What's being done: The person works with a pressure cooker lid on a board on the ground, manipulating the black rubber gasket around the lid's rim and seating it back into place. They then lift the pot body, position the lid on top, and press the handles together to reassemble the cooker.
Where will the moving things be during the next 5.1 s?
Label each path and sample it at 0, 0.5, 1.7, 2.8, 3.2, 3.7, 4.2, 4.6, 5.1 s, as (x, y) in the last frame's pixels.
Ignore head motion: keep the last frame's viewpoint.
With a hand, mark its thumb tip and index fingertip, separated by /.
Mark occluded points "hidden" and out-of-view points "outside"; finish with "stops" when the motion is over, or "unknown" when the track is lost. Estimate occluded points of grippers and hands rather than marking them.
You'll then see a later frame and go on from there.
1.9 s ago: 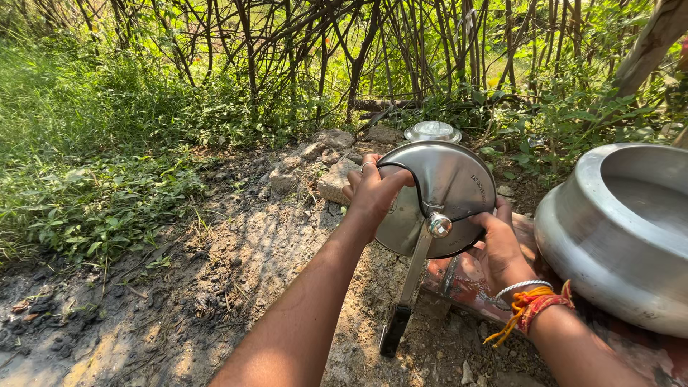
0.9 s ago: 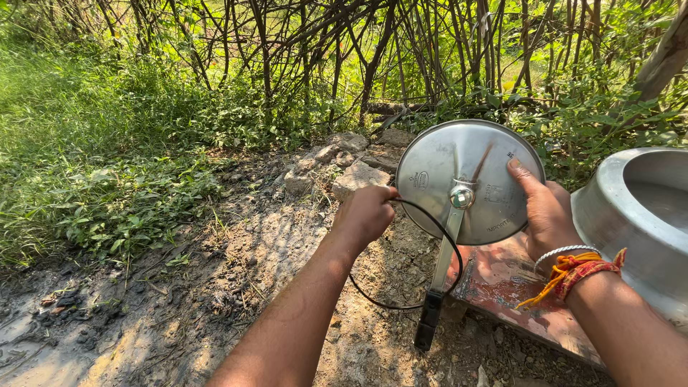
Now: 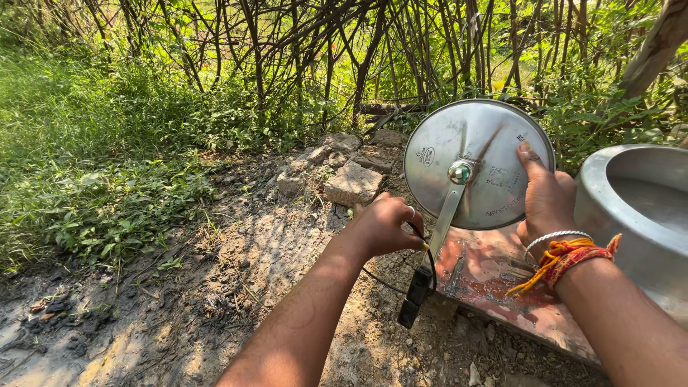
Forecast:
steel pressure cooker lid with black handle: (478, 167) (490, 150) (445, 178) (442, 211) (444, 222) (442, 227) (451, 221) stops
black rubber gasket ring: (398, 258) (347, 275) (424, 193) (429, 242) (433, 242) (429, 243) (448, 234) (453, 227) (453, 218)
left hand: (418, 251)/(417, 237) (378, 281)/(378, 257) (423, 114)/(415, 115) (415, 162)/(409, 161) (413, 157)/(407, 162) (406, 159)/(398, 166) (408, 165)/(411, 159) (410, 174)/(400, 167) (401, 170)/(402, 171)
right hand: (525, 145)/(517, 161) (539, 139)/(527, 151) (485, 154)/(484, 157) (495, 184)/(480, 185) (494, 196)/(475, 201) (490, 195)/(473, 203) (504, 189)/(501, 205) (508, 183)/(483, 193) (512, 182)/(490, 193)

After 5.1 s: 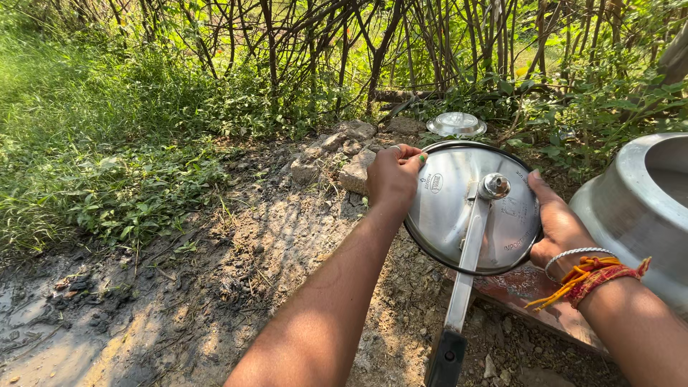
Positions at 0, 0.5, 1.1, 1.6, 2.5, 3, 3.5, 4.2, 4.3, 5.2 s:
steel pressure cooker lid with black handle: (473, 209) (473, 204) (462, 201) (449, 204) (466, 209) (466, 211) (463, 210) (450, 198) (452, 200) (470, 191)
black rubber gasket ring: (473, 209) (473, 203) (459, 201) (447, 208) (465, 212) (464, 212) (450, 222) (454, 214) (459, 208) (441, 186)
left hand: (421, 159)/(421, 160) (419, 155)/(418, 155) (405, 168)/(399, 160) (394, 171)/(390, 162) (398, 187)/(398, 181) (410, 184)/(416, 176) (401, 198)/(401, 202) (396, 196)/(403, 200) (397, 195)/(405, 198) (389, 148)/(402, 147)
right hand: (535, 173)/(512, 184) (535, 168)/(509, 178) (531, 200)/(515, 196) (518, 211)/(492, 202) (531, 204)/(508, 197) (534, 207)/(517, 201) (524, 204)/(505, 203) (514, 203)/(476, 201) (517, 199)/(480, 191) (528, 202)/(497, 196)

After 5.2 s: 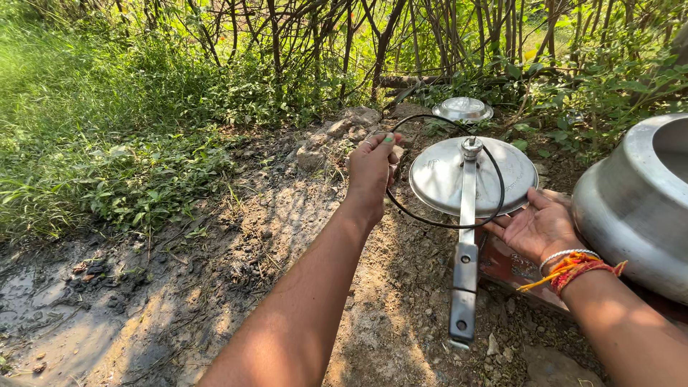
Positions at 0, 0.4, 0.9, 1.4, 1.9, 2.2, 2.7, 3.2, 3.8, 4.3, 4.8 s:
steel pressure cooker lid with black handle: (473, 177) (472, 191) (497, 193) (500, 182) (511, 185) (492, 189) (458, 190) (451, 194) (444, 206) (429, 222) (434, 229)
black rubber gasket ring: (444, 171) (480, 153) (485, 174) (447, 253) (401, 217) (416, 188) (433, 248) (432, 241) (427, 224) (427, 226) (433, 231)
left hand: (392, 134)/(405, 133) (427, 117)/(449, 114) (434, 136)/(460, 146) (419, 254)/(417, 265) (377, 246)/(374, 248) (382, 220)/(411, 201) (405, 220)/(435, 180) (428, 196)/(424, 190) (423, 163)/(411, 160) (420, 166)/(401, 163) (425, 169)/(405, 172)
right hand: (530, 187)/(500, 181) (526, 197)/(492, 193) (547, 197)/(514, 187) (544, 193)/(513, 184) (552, 196)/(519, 188) (545, 199)/(517, 191) (513, 201)/(486, 195) (503, 201)/(478, 195) (504, 207)/(476, 203) (493, 205)/(462, 202) (486, 201)/(468, 206)

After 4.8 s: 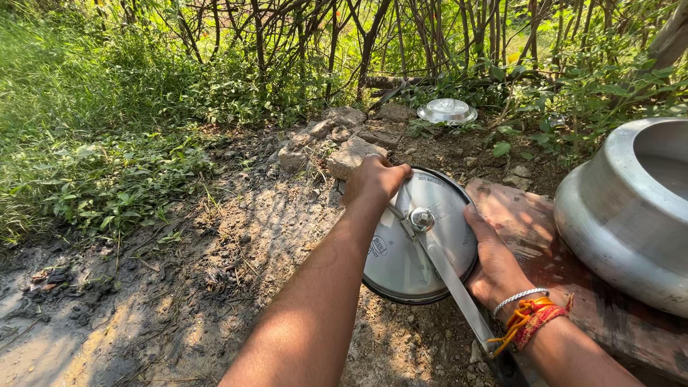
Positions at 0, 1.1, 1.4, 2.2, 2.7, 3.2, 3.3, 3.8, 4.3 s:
steel pressure cooker lid with black handle: (417, 234) (421, 243) (418, 249) (445, 242) (438, 237) (440, 248) (440, 249) (435, 249) (441, 245)
black rubber gasket ring: (416, 235) (421, 243) (418, 249) (444, 243) (437, 238) (439, 249) (439, 250) (434, 250) (440, 247)
left hand: (408, 173)/(388, 176) (415, 172)/(398, 179) (416, 175)/(387, 182) (411, 185)/(407, 196) (396, 164)/(391, 174) (403, 183)/(420, 181) (411, 182)/(419, 178) (405, 174)/(404, 185) (383, 194)/(384, 205)
right hand: (469, 206)/(451, 210) (483, 212)/(455, 217) (471, 200)/(452, 213) (503, 200)/(487, 206) (497, 196)/(485, 195) (499, 210)/(507, 203) (498, 210)/(499, 205) (490, 206)/(481, 206) (514, 219)/(503, 217)

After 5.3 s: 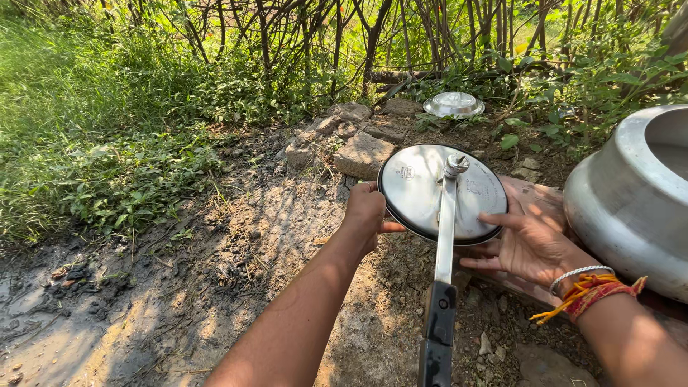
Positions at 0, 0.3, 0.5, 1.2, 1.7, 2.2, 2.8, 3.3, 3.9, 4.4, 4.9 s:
steel pressure cooker lid with black handle: (443, 195) (439, 191) (439, 189) (450, 188) (452, 189) (459, 189) (461, 198) (448, 213) (444, 221) (455, 209) (463, 171)
black rubber gasket ring: (443, 195) (439, 191) (439, 189) (450, 188) (452, 189) (459, 189) (461, 198) (448, 213) (444, 221) (455, 209) (463, 171)
left hand: (382, 202)/(392, 189) (391, 190)/(393, 179) (412, 205)/(393, 172) (417, 193)/(390, 170) (410, 193)/(389, 173) (399, 184)/(401, 181) (391, 165)/(401, 177) (398, 154)/(397, 176) (422, 148)/(416, 166) (404, 148)/(408, 160) (417, 136)/(415, 145)
right hand: (490, 223)/(485, 200) (482, 235)/(482, 195) (479, 227)/(479, 193) (495, 226)/(499, 192) (494, 220)/(505, 197) (507, 213)/(504, 197) (532, 214)/(501, 211) (529, 207)/(497, 206) (519, 187)/(491, 189) (537, 175)/(509, 177) (539, 161)/(516, 166)

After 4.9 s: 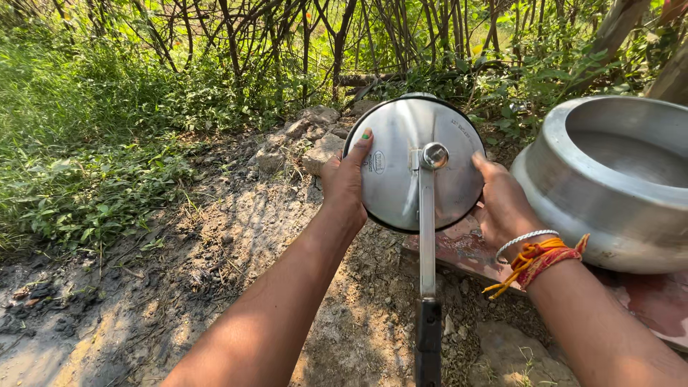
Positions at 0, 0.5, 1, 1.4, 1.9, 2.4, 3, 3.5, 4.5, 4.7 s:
steel pressure cooker lid with black handle: (414, 164) (413, 150) (419, 136) (416, 137) (414, 137) (408, 114) (438, 99) (478, 78) (474, 56) (471, 40)
black rubber gasket ring: (414, 164) (413, 150) (419, 136) (416, 137) (414, 137) (408, 114) (438, 99) (478, 78) (473, 56) (470, 40)
left hand: (369, 134)/(370, 143) (369, 125)/(368, 132) (373, 111)/(374, 122) (370, 111)/(374, 122) (369, 110)/(373, 120) (361, 95)/(369, 102) (445, 169)/(457, 184) (466, 244)/(460, 204) (455, 198)/(438, 203) (454, 181)/(440, 185)
right hand: (477, 153)/(461, 158) (460, 196)/(457, 199) (448, 225)/(468, 184) (446, 221)/(450, 189) (444, 221)/(449, 184) (457, 202)/(459, 223) (465, 183)/(456, 201) (478, 170)/(468, 176) (429, 171)/(441, 164) (435, 160)/(439, 162)

